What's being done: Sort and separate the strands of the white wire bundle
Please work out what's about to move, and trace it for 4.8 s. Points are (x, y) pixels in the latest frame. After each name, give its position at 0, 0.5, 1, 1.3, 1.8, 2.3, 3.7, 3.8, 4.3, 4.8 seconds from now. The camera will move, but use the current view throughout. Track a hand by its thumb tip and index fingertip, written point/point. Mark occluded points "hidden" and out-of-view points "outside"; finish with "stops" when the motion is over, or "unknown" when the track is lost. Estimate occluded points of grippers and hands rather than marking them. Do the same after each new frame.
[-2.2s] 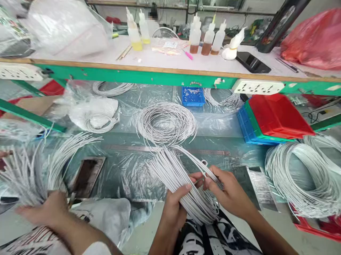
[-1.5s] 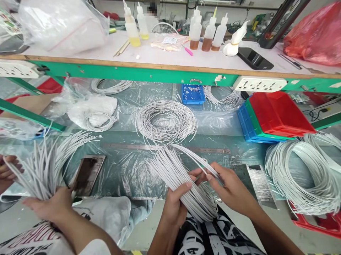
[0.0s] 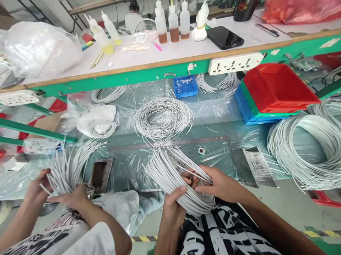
bundle of white wires: (178, 177) (199, 175) (207, 177) (209, 180) (211, 184) (213, 185) (216, 177) (215, 177) (214, 177) (211, 177)
left hand: (186, 185)/(189, 183) (210, 186)/(210, 183) (222, 189)/(221, 186) (224, 192)/(224, 188) (229, 196)/(227, 192) (230, 196)/(228, 191) (230, 186)/(231, 182) (229, 185)/(229, 182) (229, 185)/(228, 181) (226, 184)/(223, 178)
right hand: (196, 188)/(189, 178) (222, 194)/(210, 182) (234, 195)/(228, 188) (235, 196)/(231, 190) (238, 199)/(235, 195) (240, 198)/(238, 194) (238, 171)/(237, 189) (238, 172)/(236, 189) (236, 184)/(235, 189) (233, 178)/(237, 182)

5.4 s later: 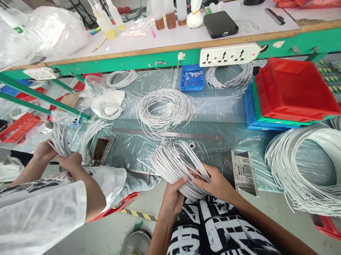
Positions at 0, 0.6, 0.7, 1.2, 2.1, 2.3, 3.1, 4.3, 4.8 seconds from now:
right hand: (193, 179)/(196, 178) (193, 177)/(192, 177) (193, 177)/(191, 175) (193, 181)/(188, 172) (197, 178)/(193, 176) (195, 183)/(191, 175) (196, 178)/(190, 169) (192, 183)/(189, 172) (192, 182)/(189, 171)

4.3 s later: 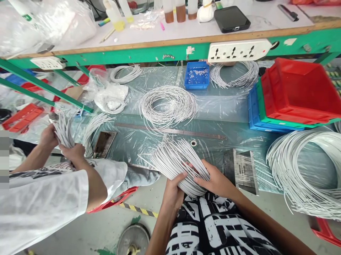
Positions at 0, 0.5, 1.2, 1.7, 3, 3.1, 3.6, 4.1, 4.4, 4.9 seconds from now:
right hand: (194, 177)/(191, 166) (194, 175)/(190, 165) (194, 175)/(191, 167) (196, 173)/(197, 171) stops

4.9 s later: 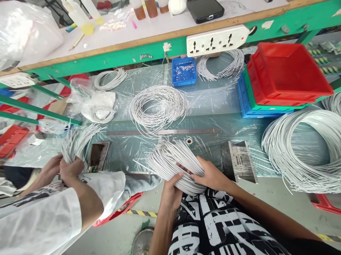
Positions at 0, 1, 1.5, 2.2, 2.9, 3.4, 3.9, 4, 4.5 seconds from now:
left hand: (184, 172)/(180, 160) (183, 175)/(178, 161) (180, 178)/(175, 162) (181, 175)/(177, 166) (184, 171)/(181, 167) (183, 171)/(181, 166) (183, 172)/(180, 168) stops
right hand: (191, 175)/(192, 170) (190, 177)/(192, 171) (189, 179)/(189, 172) (193, 172)/(188, 162) (193, 172)/(191, 163) (191, 171)/(187, 158) (192, 173)/(189, 161) (192, 176)/(189, 163) (192, 175)/(191, 164)

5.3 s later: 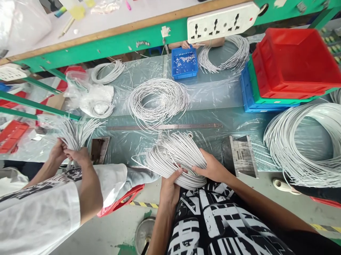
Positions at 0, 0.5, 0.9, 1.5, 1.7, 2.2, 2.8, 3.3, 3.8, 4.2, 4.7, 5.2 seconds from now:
left hand: (183, 168)/(180, 166) (183, 168)/(179, 165) (182, 167)/(176, 160) (182, 168)/(177, 161) (181, 169)/(176, 162) (182, 170)/(177, 167) (181, 171)/(175, 164) (181, 170)/(174, 160) (182, 169)/(174, 160) (181, 170)/(177, 167) (181, 170)/(175, 162) (181, 170)/(174, 162)
right hand: (191, 168)/(189, 156) (192, 170)/(194, 162) (189, 174)/(188, 163) (190, 174)/(187, 161) (189, 173)/(188, 162) (187, 175)/(185, 160) (188, 177)/(187, 163) (188, 174)/(189, 164) (188, 176)/(192, 167) (191, 172)/(193, 163) (189, 174)/(191, 165) (186, 175)/(186, 163)

